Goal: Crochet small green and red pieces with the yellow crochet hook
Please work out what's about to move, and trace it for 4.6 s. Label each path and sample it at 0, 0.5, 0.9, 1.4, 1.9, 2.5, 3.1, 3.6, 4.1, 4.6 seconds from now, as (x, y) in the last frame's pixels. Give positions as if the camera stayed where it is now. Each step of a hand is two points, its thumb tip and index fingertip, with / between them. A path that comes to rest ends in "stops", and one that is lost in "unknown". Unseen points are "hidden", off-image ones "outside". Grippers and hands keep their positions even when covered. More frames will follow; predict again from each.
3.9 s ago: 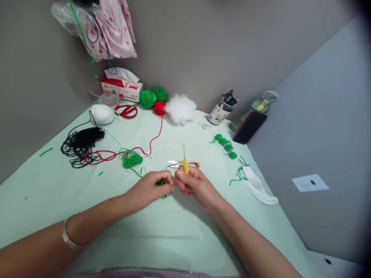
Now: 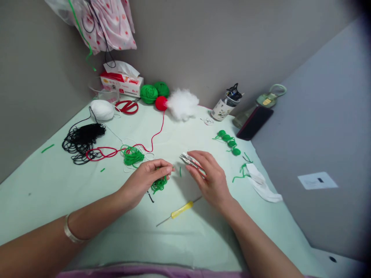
small green crocheted piece with loop: hidden (162, 184) (178, 165) (181, 164) (201, 154) (218, 145) stops
loose green yarn strand: (159, 184) (158, 184) (157, 184) (158, 181) (152, 174) (150, 170) (134, 160) (133, 157) (139, 164) (137, 160)
short black yarn scrap: (151, 198) (151, 198) (151, 198) (151, 198) (151, 198) (151, 198) (151, 198) (151, 198) (162, 149) hidden
left hand: (174, 167)/(173, 172) (176, 172)/(175, 169) (172, 164)/(175, 169) (173, 167)/(173, 163) (164, 154)/(161, 158) (161, 150)/(158, 153) (131, 124)/(129, 126) (132, 127)/(131, 127) (149, 147)/(150, 151) (147, 142)/(146, 144)
right hand: (188, 167)/(186, 155) (162, 185)/(161, 170) (184, 161)/(180, 157) (187, 160)/(181, 155) (211, 150)/(205, 146) (212, 154)/(207, 151) (212, 155)/(205, 152) (184, 162)/(181, 154) (174, 155)/(170, 160) (185, 171)/(181, 176)

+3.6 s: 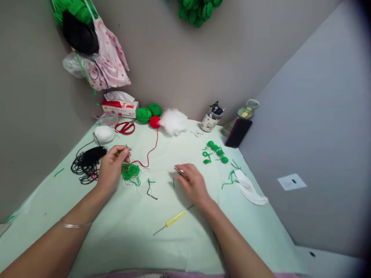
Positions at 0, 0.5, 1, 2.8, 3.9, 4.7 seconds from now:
loose green yarn strand: (132, 175) (138, 181) (137, 178) hidden (126, 150) (126, 150)
small tangled green yarn bundle: (129, 170) hidden hidden (136, 148) (158, 154) (158, 154)
long red yarn strand: (141, 164) (141, 164) (141, 164) (141, 164) (160, 145) (167, 160)
short black yarn scrap: (151, 195) (154, 171) hidden hidden hidden hidden
left hand: (130, 150)/(129, 150) (145, 164)/(146, 168) (143, 161)/(142, 162) unknown
right hand: (175, 176)/(173, 168) (166, 170)/(163, 175) (178, 183)/(175, 187) (138, 157)/(135, 160) (189, 132)/(188, 131) (175, 162)/(172, 162)

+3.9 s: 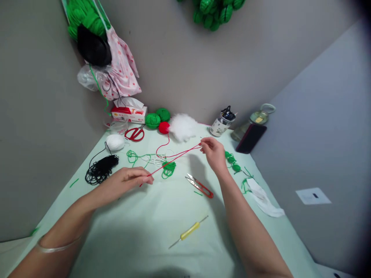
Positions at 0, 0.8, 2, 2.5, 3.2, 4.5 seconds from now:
orange-handled thread snips: (199, 185) (199, 185) (199, 185) (209, 178) (208, 181) (216, 171)
long red yarn strand: (174, 158) (184, 176) (180, 170) (180, 161) (189, 158) (191, 165)
left hand: (149, 180)/(152, 187) (175, 171)/(176, 172) (183, 175)/(180, 175) (185, 167)/(183, 165) (197, 166)/(191, 159) (195, 168)/(189, 165)
right hand: (202, 143)/(201, 141) (191, 177)/(187, 176) (203, 180)/(203, 174) (208, 174)/(198, 179) (206, 174)/(194, 182) (203, 172)/(204, 179)

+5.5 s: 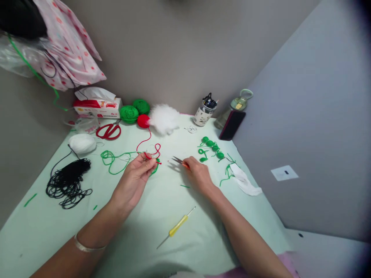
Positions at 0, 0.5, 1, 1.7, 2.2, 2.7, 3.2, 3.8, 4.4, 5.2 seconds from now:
orange-handled thread snips: (183, 163) (193, 174) (202, 177) stops
long red yarn strand: (154, 156) (155, 158) (162, 164) (166, 162) (172, 168) (172, 167) (164, 169) (168, 172) (166, 175) (165, 171)
left hand: (158, 159)/(152, 158) (165, 162)/(158, 160) (162, 163)/(157, 163) (168, 170)/(166, 165) (170, 173)/(168, 177) (170, 174)/(169, 173) (164, 168)/(165, 169) (169, 174)/(169, 174) (166, 173)/(166, 173) (169, 177)/(168, 176)
right hand: (186, 165)/(183, 165) (193, 173)/(192, 168) (174, 167)/(176, 171) (166, 177)/(167, 176) (169, 173)/(172, 174) (169, 173)/(170, 174) (170, 173)/(170, 173) (170, 173)/(170, 170) (169, 176)/(167, 168) (169, 178)/(166, 180)

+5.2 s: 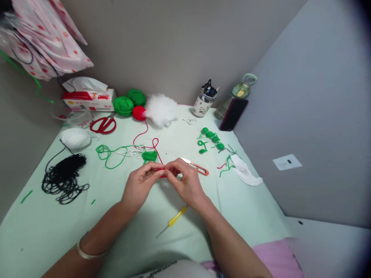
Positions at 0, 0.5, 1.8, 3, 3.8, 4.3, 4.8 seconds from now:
yellow crochet hook: (177, 215) (177, 215) (177, 215) (177, 215) (178, 212) (184, 183) (183, 176)
long red yarn strand: (162, 164) (163, 169) (164, 166) (158, 165) (157, 166) (157, 167) (155, 163)
left hand: (166, 170)/(165, 169) (164, 169)/(163, 173) (158, 165)/(157, 170) (159, 167)/(157, 170) (158, 169)/(157, 171) (157, 170)/(155, 174) (153, 165)/(152, 168)
right hand: (167, 171)/(164, 173) (167, 172)/(160, 164) (166, 170)/(168, 175) (199, 170)/(194, 172) (184, 210)/(182, 218) (192, 182)/(182, 185) (198, 175)/(183, 176)

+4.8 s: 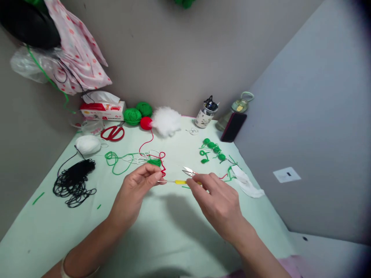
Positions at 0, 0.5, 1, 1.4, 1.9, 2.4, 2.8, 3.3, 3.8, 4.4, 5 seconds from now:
yellow crochet hook: (188, 183) (188, 180) (208, 184) (191, 210) (186, 218) (207, 179) (200, 173) (204, 178) (203, 182) (210, 182) (208, 187)
long red yarn strand: (163, 170) (162, 166) (167, 170) (172, 175) (173, 177) (175, 178) (176, 180) (178, 184) (176, 189) (179, 178) (178, 179)
left hand: (161, 171)/(160, 175) (161, 169)/(159, 171) (168, 172)/(166, 176) (172, 175)/(171, 181) (174, 175)/(172, 182) (175, 178)/(173, 184) (176, 178)/(176, 184) (177, 183)/(171, 192) (146, 148)/(157, 182) (183, 181)/(186, 170) (184, 181)/(175, 156)
right hand: (202, 183)/(188, 183) (187, 197)/(179, 192) (193, 182)/(186, 180) (181, 194)/(173, 185) (179, 196)/(170, 188) (194, 176)/(186, 178) (192, 174)/(186, 172) (191, 178)/(184, 178) (192, 182)/(185, 184) (195, 180)/(188, 180) (190, 182)/(184, 181)

